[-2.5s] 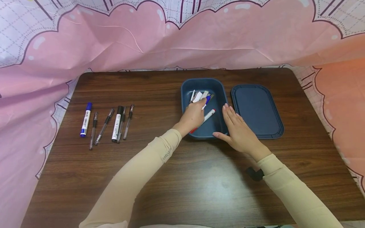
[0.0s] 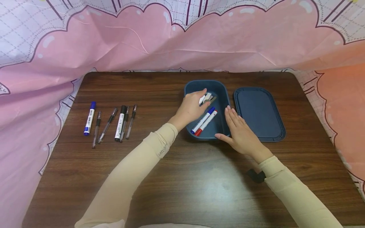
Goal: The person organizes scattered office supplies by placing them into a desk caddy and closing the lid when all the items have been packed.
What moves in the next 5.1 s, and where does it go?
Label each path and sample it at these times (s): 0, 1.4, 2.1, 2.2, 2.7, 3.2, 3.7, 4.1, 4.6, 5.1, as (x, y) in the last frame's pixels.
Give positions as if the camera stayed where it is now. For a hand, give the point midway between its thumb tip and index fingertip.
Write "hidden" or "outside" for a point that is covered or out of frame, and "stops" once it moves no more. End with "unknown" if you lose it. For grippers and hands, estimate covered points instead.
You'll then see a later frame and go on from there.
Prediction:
clear pen with black grip: (131, 122) (131, 122) (131, 122) (131, 122) (131, 122) (130, 121) (131, 121) (132, 112) (141, 100) (161, 89)
left hand: (210, 97) (153, 67) (138, 96) (140, 101) (141, 110) (139, 113) (137, 116) (137, 107) (148, 95) (167, 84)

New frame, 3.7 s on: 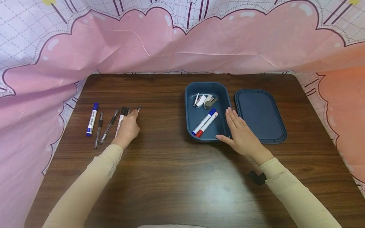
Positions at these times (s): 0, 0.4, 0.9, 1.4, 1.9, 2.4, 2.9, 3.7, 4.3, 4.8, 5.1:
clear pen with black grip: (132, 122) (134, 113) (143, 101) (162, 91) (190, 91) (202, 104) (207, 116) (207, 123) stops
left hand: (139, 117) (139, 108) (149, 97) (168, 86) (195, 89) (207, 99) (214, 112) (212, 118) (212, 117) (214, 112) (216, 103)

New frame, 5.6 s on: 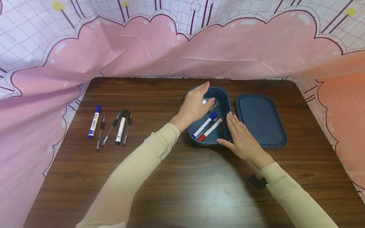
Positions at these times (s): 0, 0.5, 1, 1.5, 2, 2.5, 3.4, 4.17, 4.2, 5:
clear pen with black grip: (128, 128) (128, 128) (128, 128) (128, 128) (128, 128) (128, 128) (128, 127) (134, 113) (135, 112) (168, 90)
left hand: (214, 92) (197, 72) (169, 65) (143, 80) (137, 104) (137, 111) (135, 117) (140, 101) (141, 100) (176, 76)

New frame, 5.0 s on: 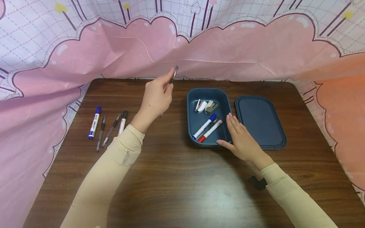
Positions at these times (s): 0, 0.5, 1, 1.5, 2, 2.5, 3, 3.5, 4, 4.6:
clear pen with black grip: (168, 91) (192, 98) (205, 115) (208, 125) (209, 129) stops
left hand: (176, 77) (201, 87) (215, 107) (217, 120) (218, 125) (218, 121) (217, 113) (209, 98) (196, 87) (168, 86)

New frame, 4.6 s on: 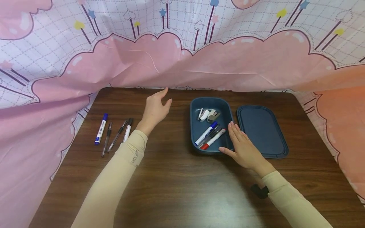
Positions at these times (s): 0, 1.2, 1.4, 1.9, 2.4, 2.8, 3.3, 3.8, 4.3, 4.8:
black-capped white marker: (127, 134) (127, 134) (127, 134) (127, 134) (125, 135) (127, 135) (125, 129) (129, 121) (144, 111) (172, 104)
left hand: (172, 94) (138, 119) (138, 121) (138, 125) (131, 127) (132, 129) (130, 124) (134, 114) (150, 103) (177, 97)

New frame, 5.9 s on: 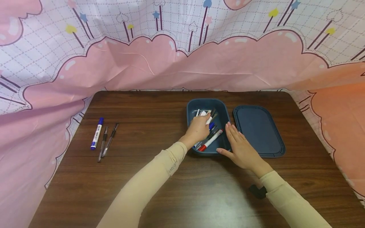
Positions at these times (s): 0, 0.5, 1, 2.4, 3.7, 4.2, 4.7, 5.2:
black-capped white marker: (207, 124) (207, 132) (207, 136) stops
left hand: (211, 118) (212, 127) (212, 131) (212, 129) (210, 118) (194, 101) (164, 96) (132, 102)

